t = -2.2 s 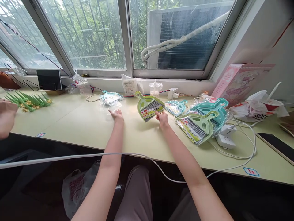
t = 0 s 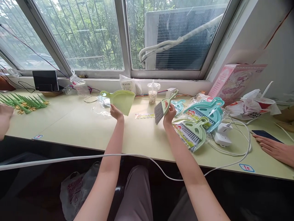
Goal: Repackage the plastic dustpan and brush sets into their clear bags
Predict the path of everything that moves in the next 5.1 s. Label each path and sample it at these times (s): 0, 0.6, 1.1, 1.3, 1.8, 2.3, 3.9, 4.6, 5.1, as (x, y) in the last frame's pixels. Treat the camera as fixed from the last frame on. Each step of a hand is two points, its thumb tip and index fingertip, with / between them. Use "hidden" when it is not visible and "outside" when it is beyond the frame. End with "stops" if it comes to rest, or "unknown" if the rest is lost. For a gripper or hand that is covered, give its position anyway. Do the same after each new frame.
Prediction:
green plastic dustpan: (122, 101) (133, 115) (133, 113) (130, 105) (149, 113) (148, 115) (144, 113) (142, 110) (125, 106)
green hand brush with grey bristles: (164, 106) (153, 127) (151, 126) (146, 123) (149, 112) (148, 114) (143, 114) (141, 112) (125, 107)
bagged green dustpan and brush set: (190, 133) (190, 133) (190, 133) (190, 133) (190, 133) (190, 133) (198, 119) (199, 123) (195, 123)
left hand: (110, 105)/(118, 105) (126, 110)/(125, 113) (124, 110)/(125, 109) (124, 102)/(124, 100) (147, 109)/(146, 106) (146, 109)/(148, 108) (140, 109)/(140, 109) (136, 106)/(137, 106) (124, 105)/(125, 105)
right hand: (167, 102)/(164, 102) (150, 120)/(152, 120) (153, 117)/(153, 118) (149, 112)/(149, 112) (156, 106)/(159, 104) (154, 108)/(154, 107) (212, 110)/(213, 108) (183, 114)/(180, 110) (141, 119)/(142, 116)

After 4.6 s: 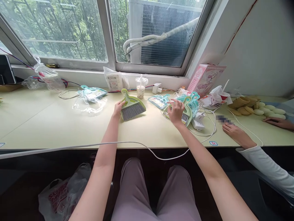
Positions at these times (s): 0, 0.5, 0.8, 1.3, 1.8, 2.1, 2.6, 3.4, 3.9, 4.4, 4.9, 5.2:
green plastic dustpan: (132, 106) (114, 102) (120, 104) (129, 103) (136, 104) (137, 104) (132, 100) (135, 101) (140, 100) (140, 104) (136, 109) (136, 107)
green hand brush with grey bristles: (131, 107) (114, 103) (120, 105) (128, 105) (136, 105) (136, 105) (131, 99) (134, 101) (139, 99) (139, 104) (135, 109) (135, 106)
printed paper label card: hidden (129, 113) (136, 120) (139, 118) (138, 111) (138, 111) (135, 105) (137, 107) (142, 106) (142, 107) (139, 111) (139, 109)
clear plastic bag: (89, 106) (89, 106) (89, 106) (89, 106) (89, 106) (89, 106) (89, 106) (89, 106) (92, 109) (115, 103) (116, 100) (121, 97)
left hand: (126, 101)/(126, 101) (113, 100)/(113, 100) (117, 104)/(115, 102) (125, 106)/(123, 102) (133, 106)/(133, 103) (135, 111)/(135, 103) (130, 107)/(127, 98) (133, 109)/(132, 101) (114, 108)/(108, 102) (123, 108)/(120, 105) (116, 107)/(119, 105) (122, 102)/(125, 101)
right hand: (170, 107)/(167, 103) (132, 114)/(131, 112) (139, 115)/(140, 108) (139, 114)/(141, 111) (139, 106)/(145, 103) (139, 107)/(145, 103) (145, 103)/(150, 102) (138, 106)/(140, 106) (143, 106)/(145, 104) (143, 108)/(145, 106) (141, 110)/(142, 108) (141, 109)/(142, 107)

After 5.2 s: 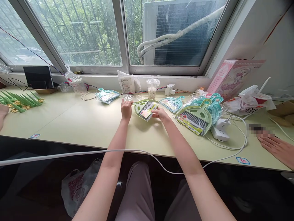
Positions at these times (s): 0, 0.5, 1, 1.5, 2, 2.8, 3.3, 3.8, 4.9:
green plastic dustpan: (145, 109) (150, 102) (146, 102) (149, 98) (153, 97) (148, 99) (147, 98) (155, 97) (143, 100)
green hand brush with grey bristles: (145, 108) (149, 102) (145, 101) (149, 98) (152, 97) (148, 99) (147, 97) (154, 97) (142, 100)
printed paper label card: (149, 111) (152, 107) (148, 107) (151, 106) (154, 103) (151, 105) (152, 103) (158, 104) (144, 106)
clear plastic bag: (130, 98) (141, 88) (141, 90) (148, 88) (150, 88) (147, 95) (147, 95) (154, 95) (144, 102)
left hand: (132, 103)/(135, 103) (138, 103)/(140, 100) (140, 101)/(139, 97) (145, 104)/(145, 101) (149, 105)/(139, 96) (143, 106)/(146, 104) (148, 108)/(150, 104) (149, 110)/(154, 108) (141, 106)/(138, 102)
right hand: (151, 111)/(151, 109) (151, 108)/(155, 106) (149, 108)/(152, 106) (151, 106)/(153, 105) (153, 106)/(155, 105) (150, 108)/(151, 106) (149, 107)/(151, 106) (155, 106)/(157, 105) (152, 107)/(152, 108)

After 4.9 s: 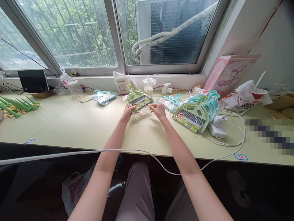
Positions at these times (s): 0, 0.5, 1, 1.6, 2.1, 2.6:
green plastic dustpan: (139, 100) (141, 103) (147, 103) (147, 101) (144, 101) (171, 98)
green hand brush with grey bristles: (139, 100) (141, 103) (146, 103) (147, 101) (144, 101) (171, 98)
printed paper label card: (141, 106) (142, 109) (147, 111) (146, 108) (143, 108) (166, 103)
clear plastic bag: (140, 102) (141, 105) (146, 105) (146, 102) (144, 102) (169, 99)
left hand: (138, 107)/(135, 102) (138, 110)/(139, 108) (143, 111)/(143, 105) (141, 105)/(132, 98) (136, 105)/(135, 102) (124, 98)/(128, 101)

